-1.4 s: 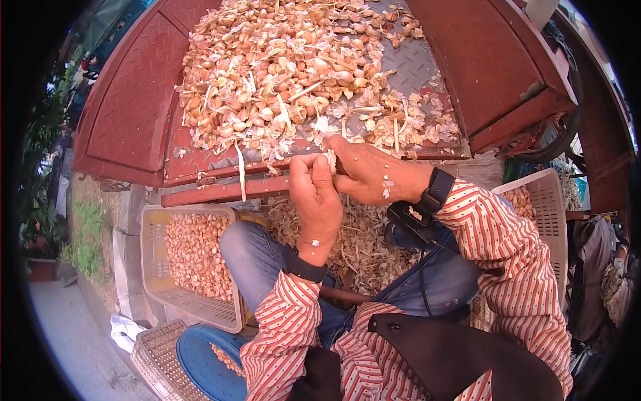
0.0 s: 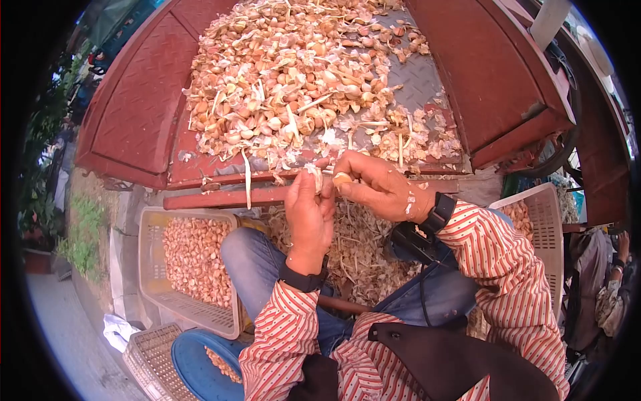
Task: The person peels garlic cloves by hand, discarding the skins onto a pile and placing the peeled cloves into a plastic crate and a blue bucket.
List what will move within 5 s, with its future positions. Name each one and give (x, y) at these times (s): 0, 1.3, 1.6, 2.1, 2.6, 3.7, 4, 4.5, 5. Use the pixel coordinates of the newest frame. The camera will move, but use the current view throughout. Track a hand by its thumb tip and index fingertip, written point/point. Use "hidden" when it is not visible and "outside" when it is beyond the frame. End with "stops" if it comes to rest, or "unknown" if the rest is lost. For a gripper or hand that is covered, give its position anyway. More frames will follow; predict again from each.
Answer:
garlic clove with loose white skin: (316, 177) hidden (298, 210) hidden hidden hidden hidden hidden hidden
small tan garlic clove: (343, 179) (328, 158) (338, 143) hidden hidden hidden hidden hidden hidden
garlic cluster with dry stem: hidden hidden hidden hidden hidden hidden hidden (312, 129) (328, 137)
left hand: (308, 170)/(326, 161) outside (283, 197)/(323, 205) (173, 236)/(177, 231) (296, 128)/(295, 116) (244, 231)/(260, 227) (162, 249)/(163, 242) (306, 140)/(302, 122) (328, 148)/(324, 127)
right hand: (342, 181)/(344, 182) (325, 168)/(326, 160) (332, 154)/(335, 146) (371, 363)/(354, 375) outside (291, 209)/(282, 191) (319, 138)/(314, 130) (326, 141)/(326, 133) (331, 138)/(327, 131)

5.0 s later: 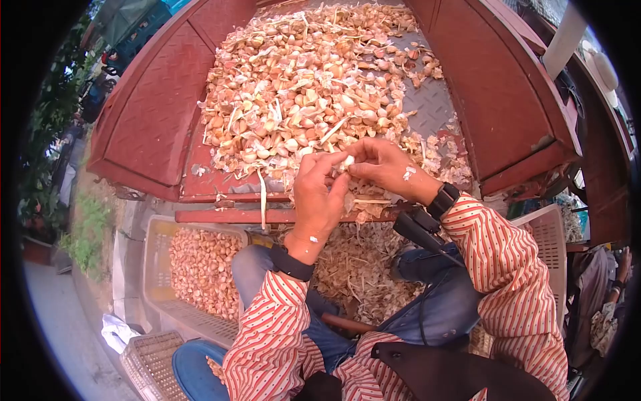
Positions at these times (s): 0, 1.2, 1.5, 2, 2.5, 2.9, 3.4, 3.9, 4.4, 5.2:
garlic cluster with dry stem: (346, 163) (352, 189) (357, 189) (359, 190) (352, 204) (270, 284) outside outside (218, 378) (238, 361)
left hand: (345, 174)/(343, 154) (358, 195)/(348, 177) (356, 197)/(350, 180) (353, 194)/(349, 181) (342, 196)/(344, 184) (248, 281)/(253, 260) outside outside (219, 381)/(214, 374) (223, 350)/(228, 348)
right hand: (349, 165)/(344, 157) (359, 185)/(355, 187) (363, 184)/(354, 185) (362, 184)/(357, 191) (360, 179)/(350, 190) (351, 192)/(343, 199) (181, 352)/(183, 349) outside/(213, 394) (224, 379)/(217, 374) (239, 366)/(236, 364)

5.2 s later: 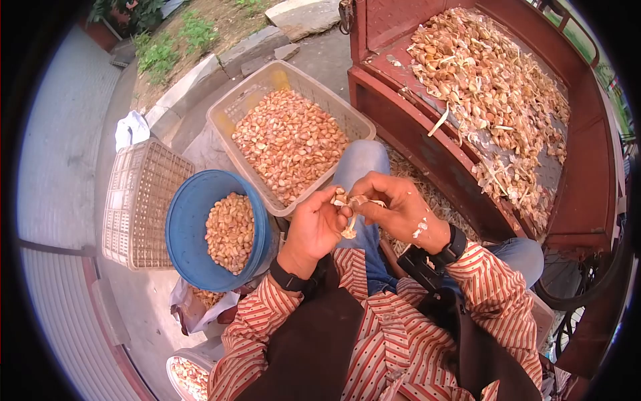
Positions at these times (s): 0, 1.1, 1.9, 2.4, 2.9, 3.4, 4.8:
garlic cluster with dry stem: (347, 206) (419, 187) (440, 193) (411, 187) (419, 193) hidden hidden
left hand: (328, 187)/(340, 189) (407, 189)/(417, 180) (441, 198)/(447, 179) (414, 190)/(411, 171) (426, 195)/(423, 178) (207, 213)/(197, 199) (293, 83)/(289, 93)
right hand: (358, 207)/(357, 203) (450, 203)/(451, 186) (456, 202)/(456, 192) (425, 194)/(424, 182) (433, 199)/(436, 193) (415, 220)/(417, 216) (488, 168)/(487, 165)

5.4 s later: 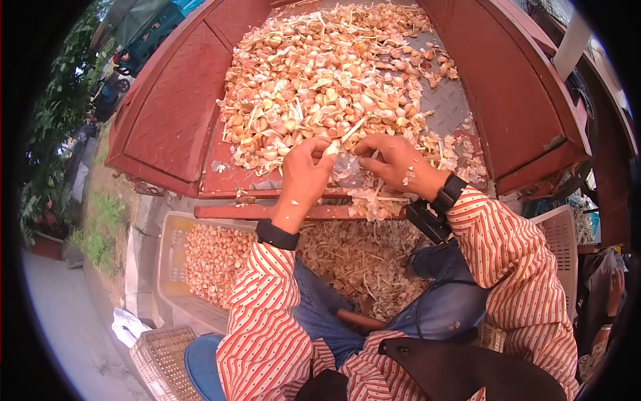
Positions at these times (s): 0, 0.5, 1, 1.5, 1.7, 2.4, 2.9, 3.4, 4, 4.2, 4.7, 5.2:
pale garlic clove: (332, 148) (341, 188) (332, 207) hidden hidden hidden outside hidden hidden hidden hidden hidden
large garlic clove with papery tip: hidden (349, 191) (364, 187) (348, 217) (343, 223) (334, 231) (334, 231) (323, 379) (225, 297) (211, 280) (191, 253) hidden
left hand: (332, 157)/(326, 145) (337, 185)/(338, 179) (323, 205)/(331, 196) outside outside outside outside (199, 327)/(196, 321) (212, 293)/(211, 294) (219, 298)/(218, 298) (230, 297)/(228, 299) (231, 290)/(233, 292)
right hand: (364, 163)/(362, 153) (347, 200)/(352, 189) (362, 192)/(361, 186) (344, 223)/(349, 218) (338, 227)/(345, 221) (331, 237)/(335, 228) (330, 235)/(334, 228) (323, 372)/(313, 355) outside (209, 373)/(192, 358) (215, 265)/(199, 241) (270, 277)/(260, 268)

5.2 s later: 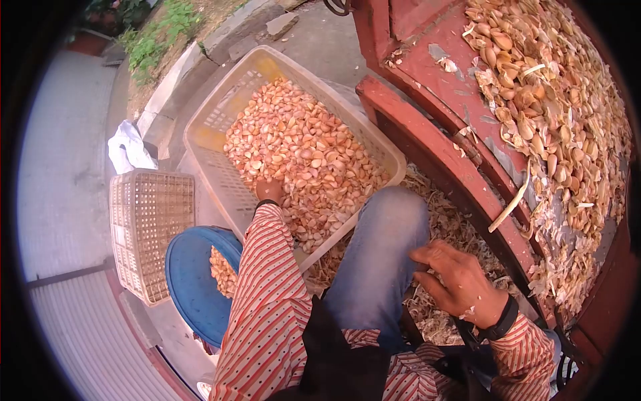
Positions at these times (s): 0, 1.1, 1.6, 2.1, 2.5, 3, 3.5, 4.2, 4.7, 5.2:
left hand: (276, 178)/(277, 182) (155, 270)/(166, 278) (230, 204)/(225, 196) (291, 202)/(286, 200) (294, 175)/(302, 180) (379, 290)/(393, 258) (337, 185)/(333, 175) (345, 187)/(343, 173) (330, 189)/(331, 189) (211, 258)/(205, 246)
right hand: (420, 278)/(417, 257) (398, 319)/(393, 308) (396, 304)/(392, 296) (417, 291)/(416, 282) (416, 312)/(413, 305) (475, 334)/(476, 326) (472, 305)/(472, 298) (462, 309)/(466, 301) (464, 315)/(465, 307) (464, 327)/(466, 320)

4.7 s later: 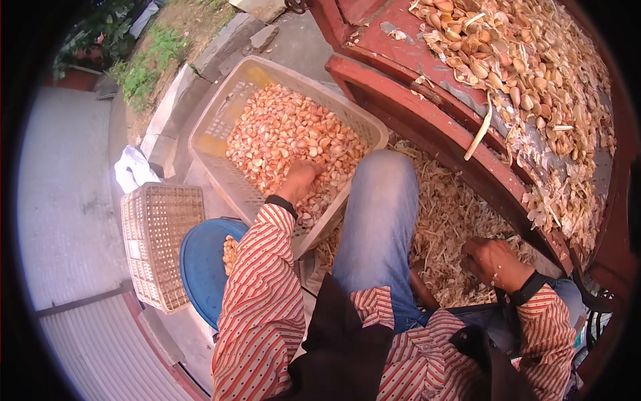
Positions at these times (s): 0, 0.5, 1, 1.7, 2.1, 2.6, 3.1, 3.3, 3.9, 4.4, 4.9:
small papery garlic clove: hidden hidden hidden hidden (576, 191) (571, 214) hidden hidden hidden hidden hidden
slender pale garlic clove: hidden hidden hidden hidden hidden hidden hidden (560, 140) (569, 194) (567, 207) (534, 241)
left hand: (324, 167)/(325, 168) (220, 235)/(214, 227) (558, 159)/(564, 146) (545, 150)/(553, 138) (575, 192)/(573, 182) (576, 217)/(578, 204) (422, 135)/(418, 114) (545, 156)/(539, 132) (567, 200)/(569, 186) (567, 218)/(564, 203) (537, 187)/(552, 199)
right hand: (470, 263)/(470, 255) (470, 269)/(470, 262) (540, 205)/(544, 184) (579, 195)/(580, 180) (577, 204)/(582, 195) (574, 204)/(569, 205) (565, 150)/(564, 140) (564, 154)/(565, 144) (569, 209)/(573, 205) (577, 204)/(577, 204) (559, 246)/(557, 219)

